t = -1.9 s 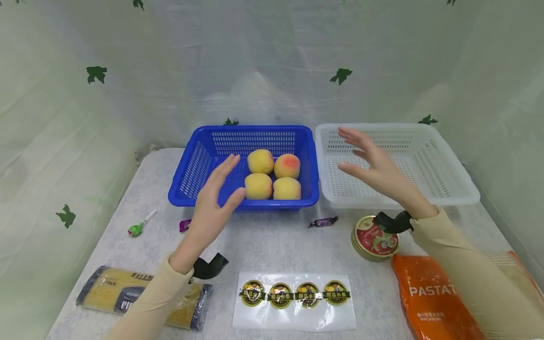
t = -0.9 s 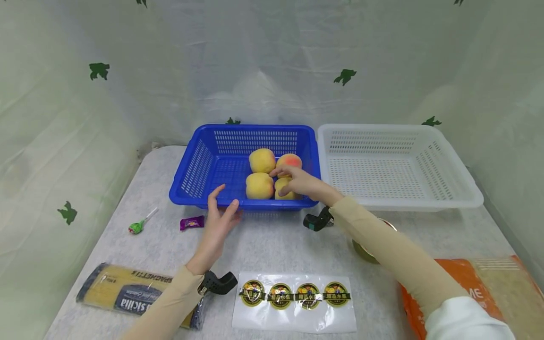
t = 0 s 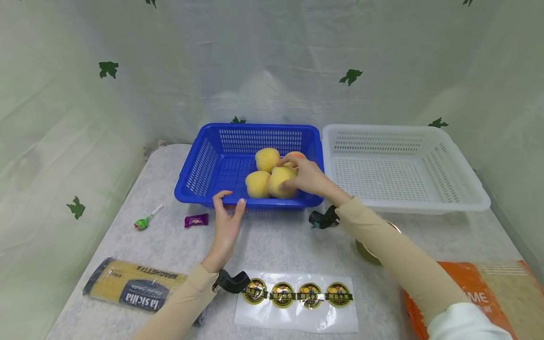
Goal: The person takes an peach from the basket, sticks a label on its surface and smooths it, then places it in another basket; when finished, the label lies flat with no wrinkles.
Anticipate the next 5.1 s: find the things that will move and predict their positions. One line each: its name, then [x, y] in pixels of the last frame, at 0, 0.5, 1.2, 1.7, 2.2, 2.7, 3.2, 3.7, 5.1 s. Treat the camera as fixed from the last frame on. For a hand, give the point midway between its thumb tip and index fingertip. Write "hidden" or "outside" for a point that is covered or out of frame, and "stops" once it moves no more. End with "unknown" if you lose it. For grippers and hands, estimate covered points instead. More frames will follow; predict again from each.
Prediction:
yellow peach: [283, 182] [291, 181] [294, 244] stops
round gold and black label: [338, 295] [338, 295] [338, 295] [338, 295] [338, 295] [337, 293] [330, 278] [295, 243] [293, 239]
glossy white label backing sheet: [297, 303] [297, 303] [297, 303] [297, 303] [297, 303] [297, 300] [293, 293] stops
left hand: [230, 196] [230, 193] [230, 192] [230, 193] [299, 298] [303, 320] [300, 313] [287, 270] [284, 246]
right hand: [270, 176] [282, 174] [280, 241] [285, 239] [316, 263] [323, 286] [318, 267] [287, 233] [290, 241]

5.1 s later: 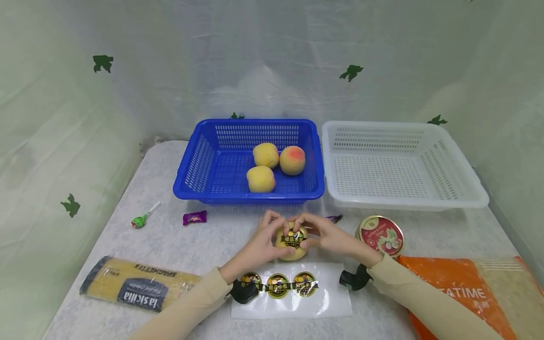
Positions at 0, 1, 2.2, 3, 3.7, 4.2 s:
left hand: [283, 244] [280, 229] [286, 241] [280, 232] [281, 233] [293, 240]
right hand: [290, 239] [289, 227] [291, 235] [292, 234] [293, 236] [372, 204]

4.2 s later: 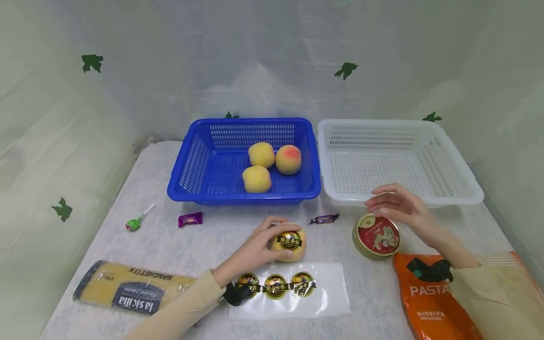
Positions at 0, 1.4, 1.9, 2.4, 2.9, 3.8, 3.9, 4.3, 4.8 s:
yellow peach: [289, 243] [352, 177] [348, 183] stops
round gold and black label: [289, 241] [357, 171] [353, 183] stops
left hand: [290, 241] [357, 174] [349, 179] [303, 158] [235, 192] [219, 187] stops
right hand: [368, 203] [416, 198] [415, 198] [411, 199] [346, 166] [244, 170] [243, 172] [244, 178] [248, 166]

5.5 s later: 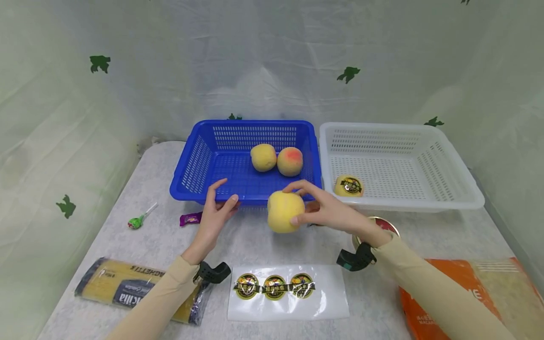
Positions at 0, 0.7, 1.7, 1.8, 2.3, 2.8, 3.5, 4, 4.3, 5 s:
yellow peach: [286, 212] [286, 236] stops
round gold and black label: [302, 285] [302, 285] [302, 285] [301, 287] [305, 297] [296, 243] [286, 234] stops
left hand: [223, 188] [222, 187] [279, 309] [279, 311] [279, 313] [280, 288] [279, 237] [277, 233] [276, 230] [276, 225]
right hand: [280, 206] [278, 233] [298, 275] [297, 278] [299, 281] [290, 234] [282, 226] [283, 235] [283, 236] [287, 228]

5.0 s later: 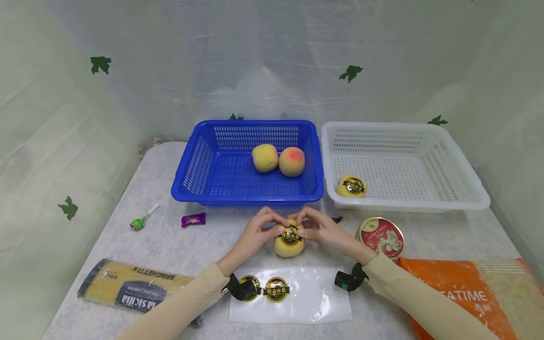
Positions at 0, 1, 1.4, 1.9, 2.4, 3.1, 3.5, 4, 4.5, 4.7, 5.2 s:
yellow peach: [289, 238] [289, 238] [289, 239] [288, 240] [289, 241] [289, 242] [289, 242] [289, 242] [306, 239] [324, 209] [349, 155]
round gold and black label: [291, 234] [291, 235] [291, 237] [288, 236] [289, 238] [290, 239] [292, 239] [289, 240] [305, 237] [324, 208] [351, 152]
left hand: [278, 226] [277, 233] [278, 232] [279, 236] [280, 239] [279, 227] [278, 231] [285, 238] [306, 237] [323, 209] [351, 154]
right hand: [289, 229] [282, 222] [284, 227] [283, 235] [288, 233] [286, 227] [288, 226] [352, 209] [413, 205] stops

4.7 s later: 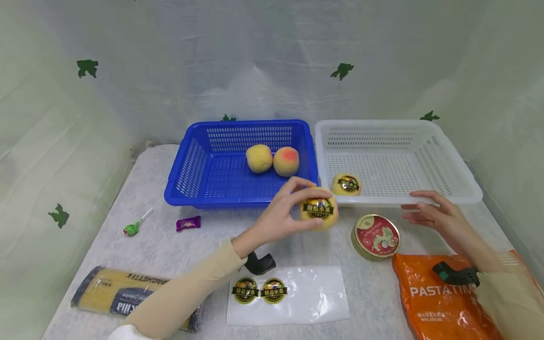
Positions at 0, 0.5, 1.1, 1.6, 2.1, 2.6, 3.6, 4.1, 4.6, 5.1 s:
yellow peach: [319, 209] [342, 154] [342, 158] [345, 162] stops
yellow peach with red blush: [286, 161] [286, 161] [286, 161] [286, 161] [286, 161] [286, 161] [285, 163] [276, 172] [267, 153] [280, 164]
yellow peach with red blush: [259, 159] [259, 159] [259, 159] [259, 159] [259, 159] [259, 159] [259, 159] [251, 161] [236, 163] [236, 163]
round gold and black label: [318, 208] [344, 150] [347, 150] [349, 155] stops
left hand: [317, 209] [344, 152] [343, 152] [337, 157] [288, 150] [233, 201] [217, 191] stops
right hand: [406, 200] [405, 199] [406, 199] [406, 200] [406, 201] [362, 167] [264, 153] [262, 166] [258, 147] [274, 157]

